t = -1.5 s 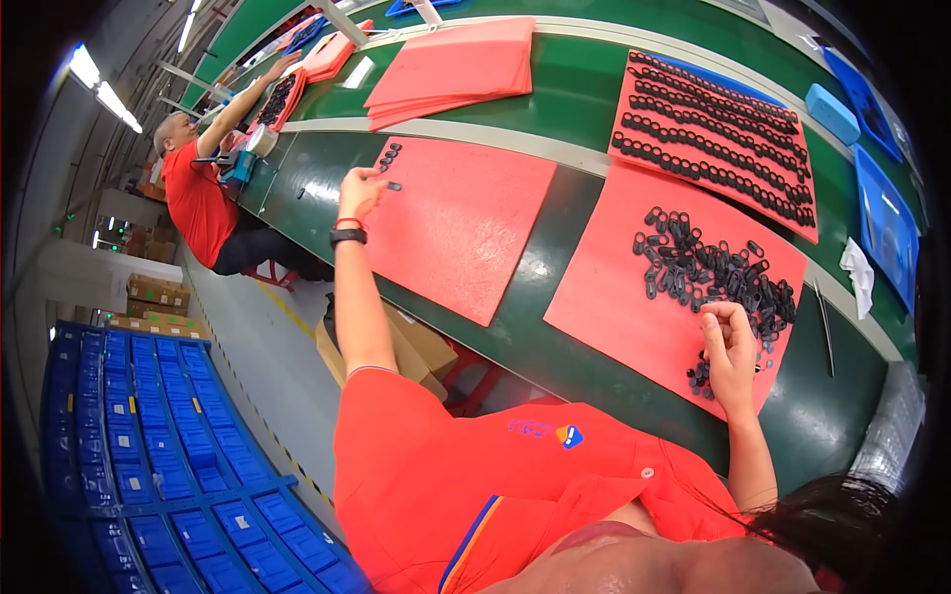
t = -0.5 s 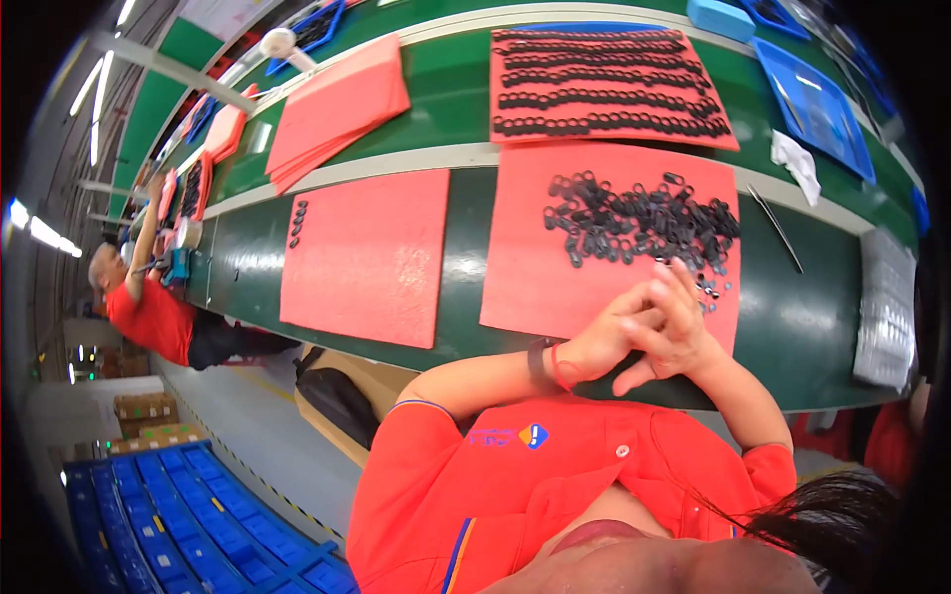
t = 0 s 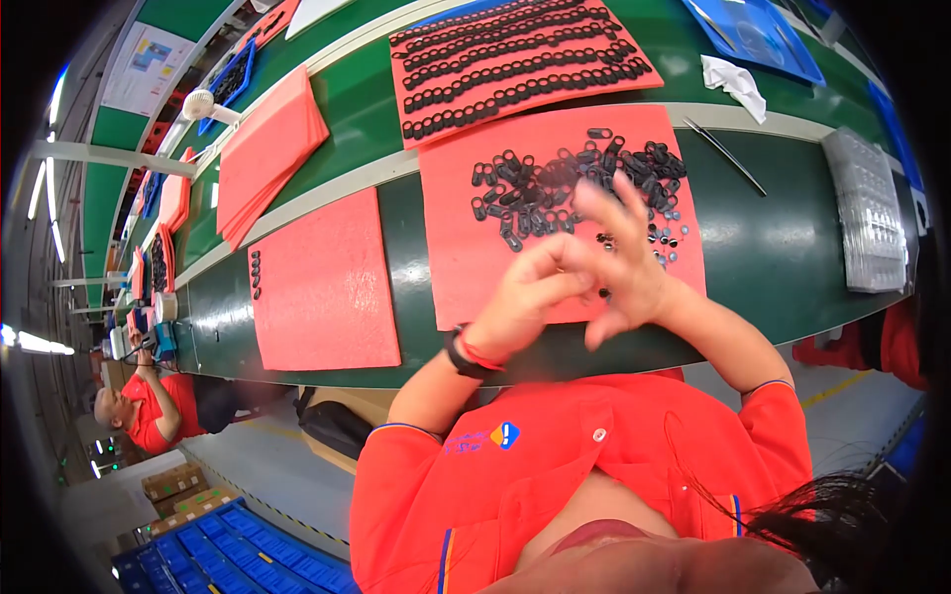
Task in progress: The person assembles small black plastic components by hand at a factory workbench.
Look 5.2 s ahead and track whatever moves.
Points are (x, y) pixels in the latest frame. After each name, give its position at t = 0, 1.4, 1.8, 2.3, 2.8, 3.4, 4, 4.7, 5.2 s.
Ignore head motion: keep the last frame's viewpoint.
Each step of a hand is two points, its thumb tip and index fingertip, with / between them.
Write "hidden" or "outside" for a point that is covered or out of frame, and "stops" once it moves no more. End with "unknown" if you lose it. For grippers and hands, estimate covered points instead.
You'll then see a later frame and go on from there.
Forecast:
small black oval plastic part: hidden hidden (552, 233) (545, 232) (536, 223) (561, 237) (563, 246) stops
left hand: (574, 262)/(585, 246) (515, 226)/(508, 207) (549, 230)/(550, 216) (543, 229)/(545, 215) (536, 226)/(541, 204) (550, 242)/(556, 224) (554, 247)/(561, 233) unknown
right hand: (583, 322)/(565, 247) (603, 215)/(601, 210) (598, 221)/(599, 219) (595, 223)/(597, 219) (590, 234)/(590, 231) (583, 234)/(583, 230) (577, 240)/(583, 237) (576, 235)/(582, 229) (573, 240)/(581, 250)

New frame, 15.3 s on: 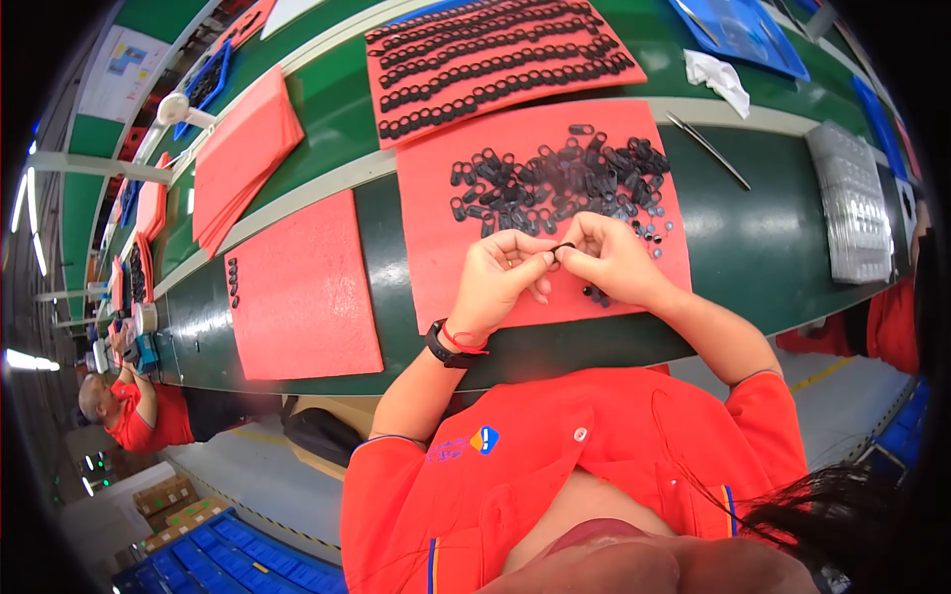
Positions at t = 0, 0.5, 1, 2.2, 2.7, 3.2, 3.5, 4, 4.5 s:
small black oval plastic part: (562, 249) (304, 243) (242, 310) stops
left hand: (546, 255)/(551, 250) (304, 237)/(302, 231) (235, 307)/(234, 307) (557, 295)/(554, 250) (546, 273)/(542, 240) (549, 276)/(543, 221) (554, 277)/(548, 231) (508, 303)/(491, 288) (501, 312)/(490, 309)
right hand: (559, 254)/(570, 256) (573, 231)/(573, 220) (560, 257)/(563, 251) (535, 361)/(495, 276) (523, 347)/(490, 269) (523, 352)/(482, 272) (525, 345)/(487, 273) (541, 287)/(544, 246) unknown

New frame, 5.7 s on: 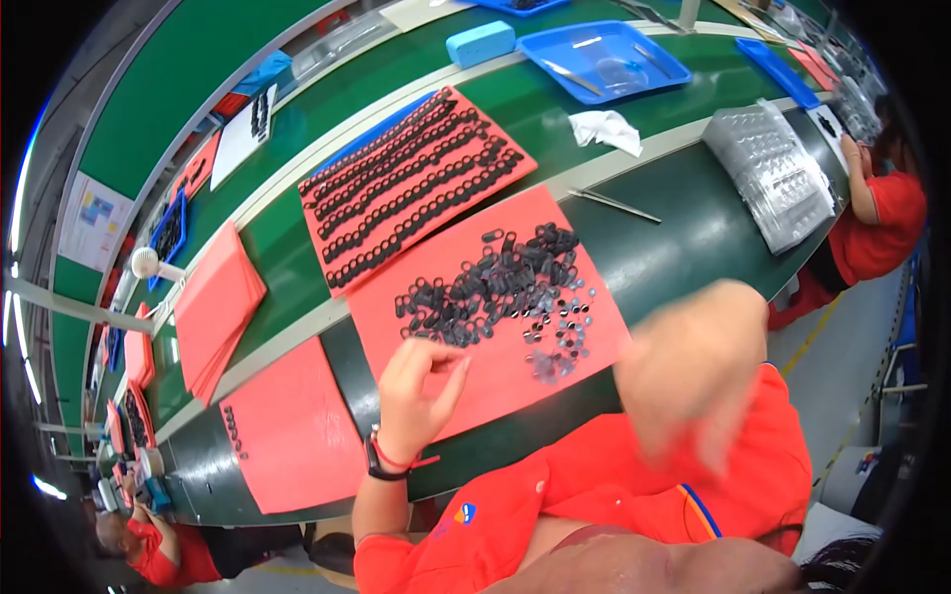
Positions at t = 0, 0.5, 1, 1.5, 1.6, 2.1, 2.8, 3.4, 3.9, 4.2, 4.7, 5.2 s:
small black oval plastic part: hidden hidden hidden (474, 284) (474, 290) (458, 306) (437, 263) (449, 294) (454, 304) stops
left hand: (464, 359)/(456, 356) (467, 261)/(461, 252) (487, 262)/(479, 259) (475, 288)/(470, 285) (474, 297)/(471, 290) (472, 307)/(469, 295) (432, 266)/(428, 248) (443, 302)/(446, 291) (452, 309)/(455, 298) (455, 312)/(458, 302) stops
right hand: (700, 444)/(677, 427) (505, 232)/(504, 225) (511, 236)/(510, 230) (549, 308)/(544, 300) (543, 312)/(537, 304) (545, 316)/(540, 307) (488, 269)/(476, 258) (486, 279)/(479, 271) (477, 297)/(478, 293) (478, 300)/(481, 297) stops

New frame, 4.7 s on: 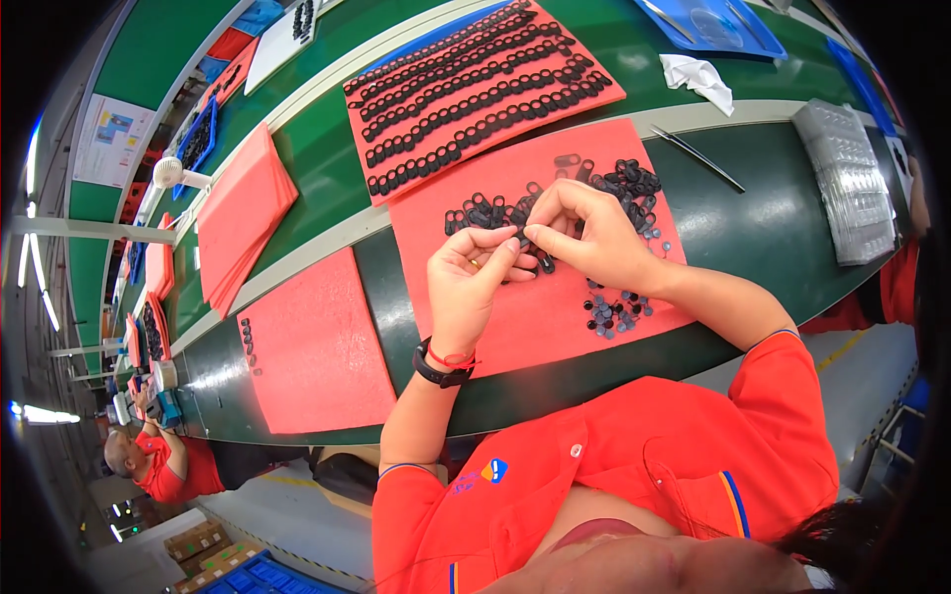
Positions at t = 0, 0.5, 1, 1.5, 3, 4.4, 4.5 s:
small black oval plastic part: (520, 235) (521, 236) (543, 266) (554, 269) (384, 295) (254, 391) (254, 391)
left hand: (511, 242)/(514, 231) (515, 246)/(515, 236) (532, 269)/(535, 260) (540, 274)/(544, 265) (408, 268)/(411, 258) (499, 260)/(493, 251) (499, 252)/(490, 243)
right hand: (538, 232)/(543, 230) (538, 235)/(546, 233) (551, 269)/(552, 269) (557, 273)/(563, 273) (579, 255)/(579, 255) (579, 248)/(576, 240) (581, 242)/(580, 236)

